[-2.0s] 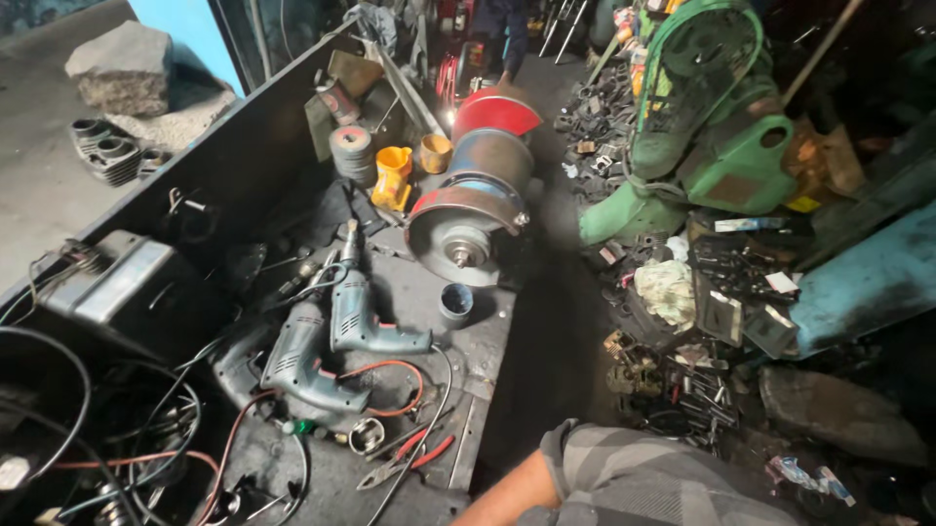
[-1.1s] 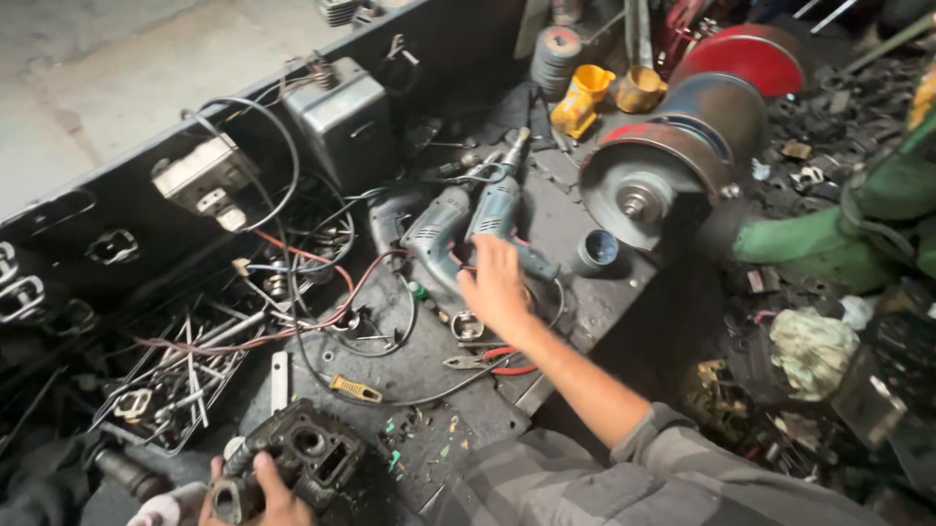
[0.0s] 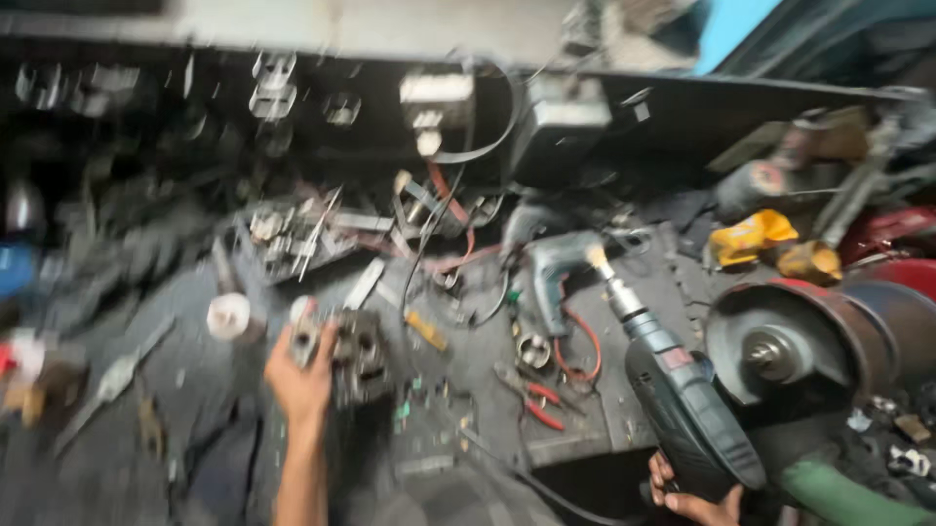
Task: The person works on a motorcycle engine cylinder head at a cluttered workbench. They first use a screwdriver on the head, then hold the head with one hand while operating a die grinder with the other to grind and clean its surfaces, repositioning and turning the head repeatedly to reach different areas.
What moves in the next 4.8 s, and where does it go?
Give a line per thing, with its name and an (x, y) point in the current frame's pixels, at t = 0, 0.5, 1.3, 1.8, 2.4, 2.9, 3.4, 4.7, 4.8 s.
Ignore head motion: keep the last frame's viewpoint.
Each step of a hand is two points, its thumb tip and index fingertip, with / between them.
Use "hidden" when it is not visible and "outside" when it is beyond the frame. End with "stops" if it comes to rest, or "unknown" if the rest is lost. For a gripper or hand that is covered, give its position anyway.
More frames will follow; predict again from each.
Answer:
metal engine cylinder head: (345, 355) (348, 334) (328, 310) (306, 306) (349, 319) (390, 331) (392, 361) (377, 353) (378, 357)
teal power drill with grinding bit: (682, 402) (574, 406) (496, 342) (485, 341) (590, 381) (520, 345) (546, 390) (546, 407) (526, 398)
left hand: (329, 327)/(312, 314) (331, 302)/(320, 303) (327, 289)/(317, 287) (304, 283)/(300, 262) (341, 278)/(338, 272) (383, 292)/(377, 280) (385, 343)/(383, 332) (361, 324)/(357, 322) (359, 331)/(359, 326)
right hand: (684, 479)/(677, 434) (622, 492)/(590, 443) (510, 372)/(480, 329) (486, 348)/(453, 302) (649, 450)/(610, 405) (606, 402)/(584, 393) (599, 428)/(551, 365) (610, 482)/(575, 454) (600, 471)/(565, 441)

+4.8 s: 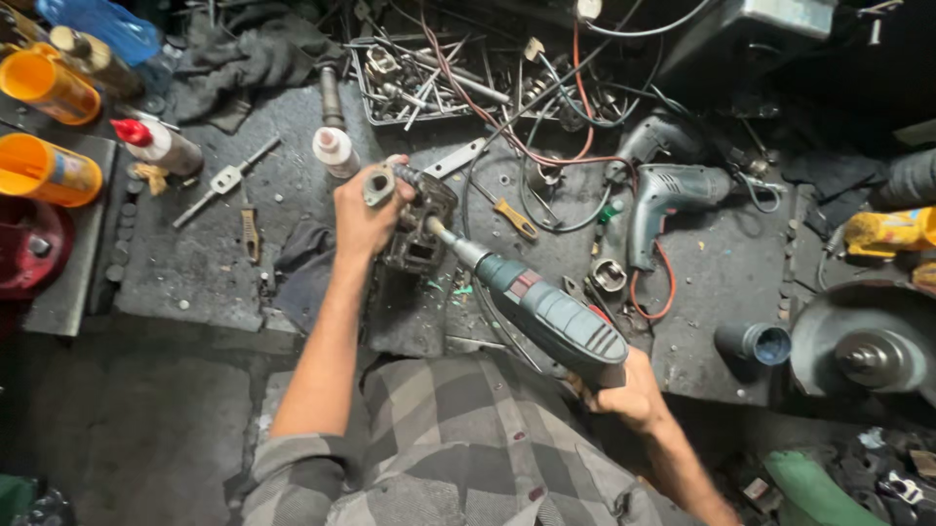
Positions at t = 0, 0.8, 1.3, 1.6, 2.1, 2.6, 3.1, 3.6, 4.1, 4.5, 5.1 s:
metal engine cylinder head: (417, 222) (419, 218) (416, 211) (432, 259) (447, 273) (450, 271) (424, 252) (446, 260) (451, 259) (444, 256) (440, 256)
teal power drill with grinding bit: (547, 311) (502, 285) (577, 300) (641, 346) (586, 362) (597, 320) (643, 348) (607, 334) (643, 349) (616, 331) (550, 389)
left hand: (404, 188)/(405, 183) (425, 187)/(408, 177) (400, 162)/(401, 151) (388, 197)/(394, 209) (438, 218)/(429, 228) (434, 224)/(429, 230) (364, 209)/(377, 217) (406, 228)/(406, 234) (411, 239)/(413, 241) (408, 238)/(411, 239) (397, 233)/(396, 239)
right hand: (607, 399)/(580, 361) (609, 328)/(544, 239) (613, 389)/(595, 362) (665, 441)/(646, 403) (637, 415)/(614, 342) (699, 384)/(636, 298) (706, 440)/(675, 384) (672, 423)/(645, 388) (704, 456)/(669, 399) (681, 420)/(650, 386) (598, 445)/(592, 368)

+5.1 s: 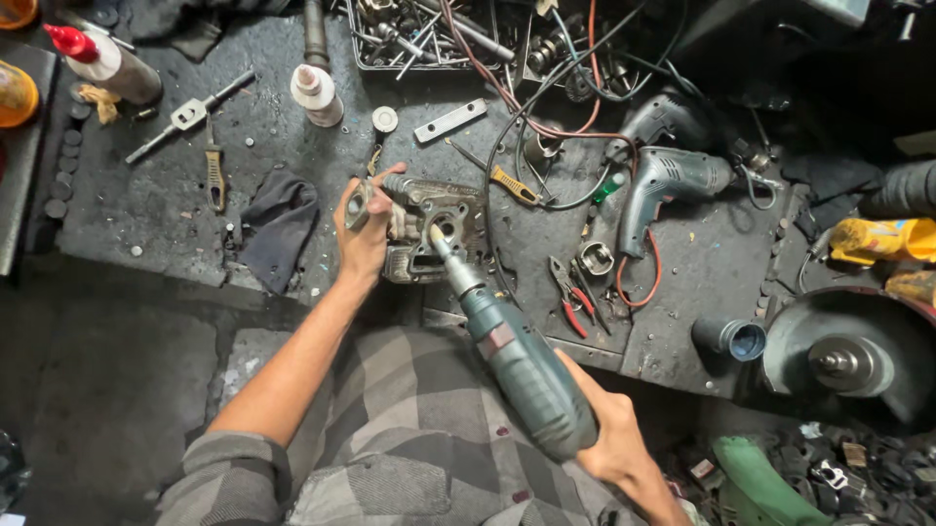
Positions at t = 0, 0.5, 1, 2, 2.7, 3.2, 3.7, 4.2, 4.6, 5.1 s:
metal engine cylinder head: (427, 229) (399, 207) (393, 205) (388, 215) (389, 202) (340, 183) (348, 200) (353, 191) (355, 178) (358, 179)
teal power drill with grinding bit: (524, 368) (559, 343) (542, 325) (518, 293) (516, 323) (537, 308) (518, 290) (516, 299) (511, 290) (519, 304)
left hand: (385, 202)/(383, 207) (378, 159)/(369, 166) (352, 162)/(360, 160) (325, 173)/(348, 173) (319, 147)/(335, 158) (331, 244)/(270, 194) (348, 248)/(307, 209) (351, 211)/(333, 165) (351, 206)/(333, 156) (350, 206)/(338, 153)
right hand: (564, 425)/(566, 352) (589, 433)/(579, 408) (586, 402)/(574, 329) (582, 365)/(552, 273) (546, 387)/(559, 318) (571, 392)/(570, 315) (566, 368)/(558, 295) (568, 369)/(553, 294) (566, 354)/(548, 276) (570, 373)/(557, 292)

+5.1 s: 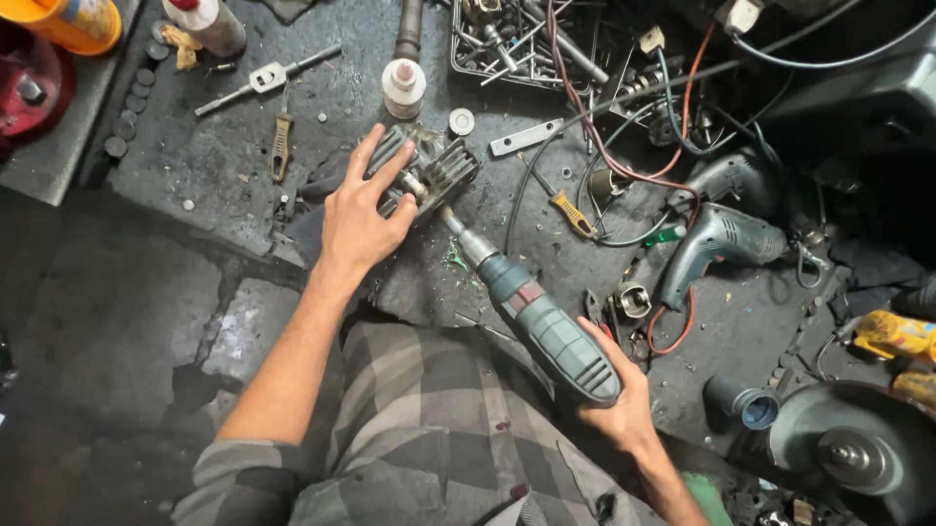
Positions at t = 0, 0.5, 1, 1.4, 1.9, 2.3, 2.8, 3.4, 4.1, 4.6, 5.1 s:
metal engine cylinder head: (421, 175) (420, 173) (416, 173) (405, 168) (408, 181) (404, 184) (402, 192) (404, 197) (398, 197) stops
teal power drill with grinding bit: (546, 326) (521, 344) (508, 334) (570, 334) (546, 327) (538, 329) (538, 287) (524, 346) (522, 336) (565, 335) (507, 340)
left hand: (407, 200)/(408, 146) (404, 198)/(407, 142) (390, 188)/(376, 140) (355, 194)/(346, 190) (464, 190)/(464, 151) (411, 174)/(402, 126) (415, 172)/(409, 130) (425, 179)/(420, 150) (420, 167)/(411, 144) (420, 158)/(409, 137) (416, 157)/(406, 138)
right hand: (582, 404)/(586, 323) (554, 405)/(561, 333) (541, 402)/(550, 339) (573, 430)/(581, 364) (562, 421)/(580, 344) (559, 422)/(567, 353) (597, 379)/(578, 283) (585, 408)/(560, 328) (572, 404)/(558, 325) (598, 398)/(611, 335) (523, 385)/(539, 325)

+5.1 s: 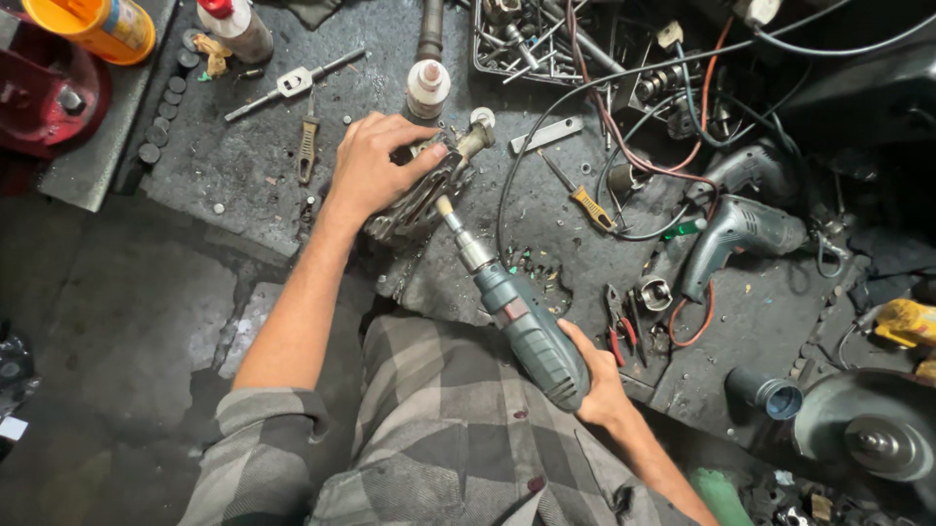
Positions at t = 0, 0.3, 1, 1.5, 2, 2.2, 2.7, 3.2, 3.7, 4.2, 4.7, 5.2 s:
metal engine cylinder head: (420, 190) (419, 191) (430, 223) stops
teal power drill with grinding bit: (529, 335) (515, 325) (545, 313) (536, 297) (537, 289) (541, 299) (527, 294) (529, 304) (533, 295) (535, 291) (526, 289) (596, 294)
left hand: (441, 155)/(430, 137) (436, 152)/(427, 132) (477, 219)/(480, 180) (563, 356)/(554, 296) (551, 348)/(562, 290) (560, 360)/(562, 300) (557, 353)/(549, 295) (550, 360)/(551, 303) (557, 352)/(548, 297) (558, 351)/(543, 294) (566, 343)/(534, 291) (346, 86)/(326, 80)
right hand: (547, 379)/(561, 320) (535, 374)/(551, 315) (570, 370)/(583, 317) (560, 359)/(558, 304) (550, 343)/(566, 298) (559, 355)/(568, 301) (550, 356)/(541, 323) (541, 345)/(555, 301) (554, 346)/(562, 301) (558, 356)/(560, 297) (554, 351)/(559, 289) (592, 383)/(583, 330)

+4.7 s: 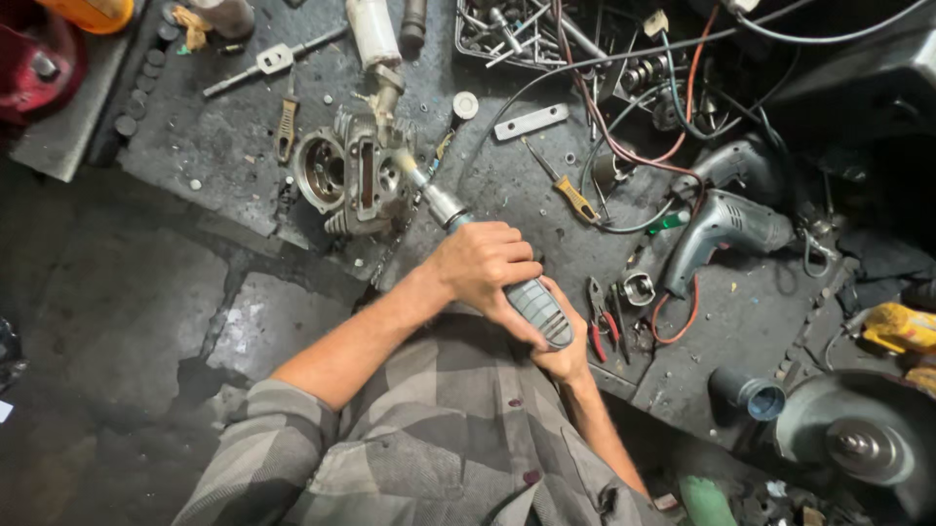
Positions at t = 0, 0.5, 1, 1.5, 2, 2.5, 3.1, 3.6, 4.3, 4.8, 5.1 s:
metal engine cylinder head: (354, 172) (354, 172) (380, 220) (431, 170) (361, 102) (319, 75) (415, 161) (426, 202) (405, 133) (393, 122) (392, 114)
teal power drill with grinding bit: (509, 281) (581, 289) (550, 304) (527, 281) (560, 212) (509, 269) (517, 272) (581, 308) (526, 290) (529, 291) (511, 279)
left hand: (543, 333)/(513, 279) (328, 67)/(311, 61) (377, 103)/(381, 77) (395, 94)/(396, 68) (391, 108)/(415, 87) (396, 111)/(423, 91) (423, 71)/(428, 65) (388, 23)/(399, 53) outside/(356, 15) outside/(364, 6) outside/(374, 9)
right hand: (537, 345)/(544, 283) (574, 379)/(568, 325) (563, 385)/(573, 316) (559, 367)/(563, 285) (638, 291)/(586, 181) (599, 347)/(540, 233) (538, 360)/(551, 275) (585, 398)/(606, 324) (550, 376)/(565, 297) (548, 373)/(566, 296) (529, 358)/(543, 284)

